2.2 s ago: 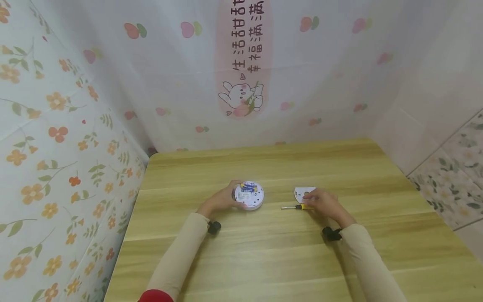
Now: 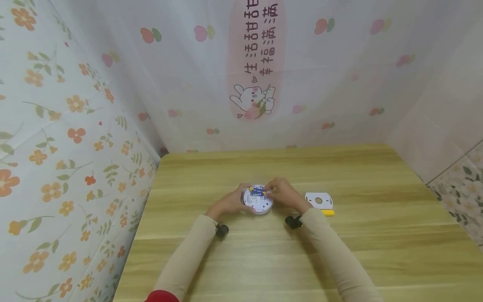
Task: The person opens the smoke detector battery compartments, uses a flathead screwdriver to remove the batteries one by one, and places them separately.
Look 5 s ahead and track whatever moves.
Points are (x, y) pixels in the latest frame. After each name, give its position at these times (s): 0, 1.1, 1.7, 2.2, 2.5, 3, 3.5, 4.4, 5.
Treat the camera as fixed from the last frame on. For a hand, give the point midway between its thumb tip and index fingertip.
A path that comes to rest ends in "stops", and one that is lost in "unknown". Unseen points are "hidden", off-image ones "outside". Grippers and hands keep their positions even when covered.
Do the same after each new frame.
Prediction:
blue and yellow battery: (259, 194) (261, 193) (275, 190) (288, 198) (295, 204) (298, 215) (300, 217) stops
right hand: (268, 193) (270, 192) (282, 190) (295, 199) (303, 205) (307, 215) (309, 218) stops

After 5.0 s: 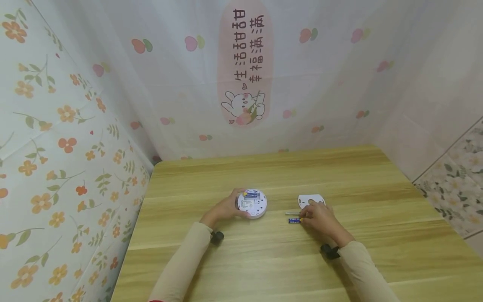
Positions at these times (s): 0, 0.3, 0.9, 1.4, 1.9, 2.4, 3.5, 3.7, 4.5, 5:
blue and yellow battery: (251, 195) (251, 195) (251, 195) (251, 195) (251, 195) (249, 195) (249, 193) (249, 193) (255, 188) (272, 189)
right hand: (304, 220) (302, 211) (290, 196) (280, 191) (264, 189) (255, 192) (249, 196) (250, 196) (256, 191) (272, 191)

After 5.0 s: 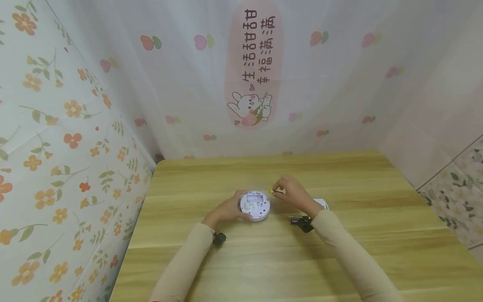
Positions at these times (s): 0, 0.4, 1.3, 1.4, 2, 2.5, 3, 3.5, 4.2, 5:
blue and yellow battery: (276, 192) (287, 199) (311, 215) (311, 216) (313, 223) stops
right hand: (276, 194) (288, 201) (312, 217) (314, 218) (317, 225) (317, 226) (316, 222) (317, 204) (315, 204) (311, 208)

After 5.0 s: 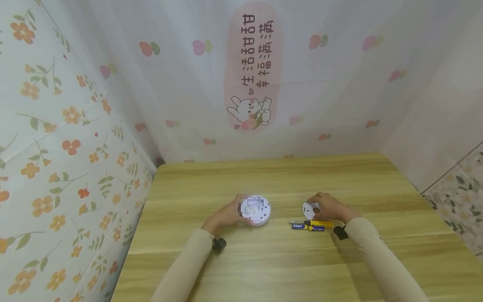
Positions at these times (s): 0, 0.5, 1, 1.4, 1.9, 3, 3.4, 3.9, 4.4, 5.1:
white mounting cover plate: (314, 211) (313, 210) (312, 207) (310, 201) (296, 200) (252, 206) stops
right hand: (313, 213) (312, 212) (312, 210) (311, 203) (297, 202) (255, 206) (252, 207) (251, 208) (262, 205) (264, 211)

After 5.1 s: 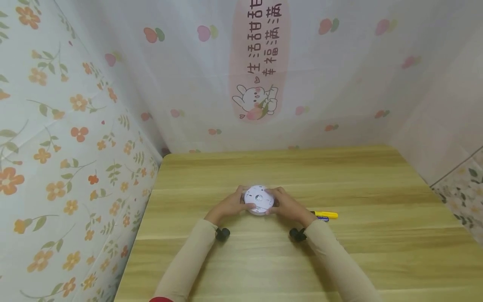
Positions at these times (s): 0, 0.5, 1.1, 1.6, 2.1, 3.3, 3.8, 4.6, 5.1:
right hand: (268, 202) (270, 203) (271, 203) (271, 202) (271, 201) (275, 194) (272, 193) (269, 199) (267, 200)

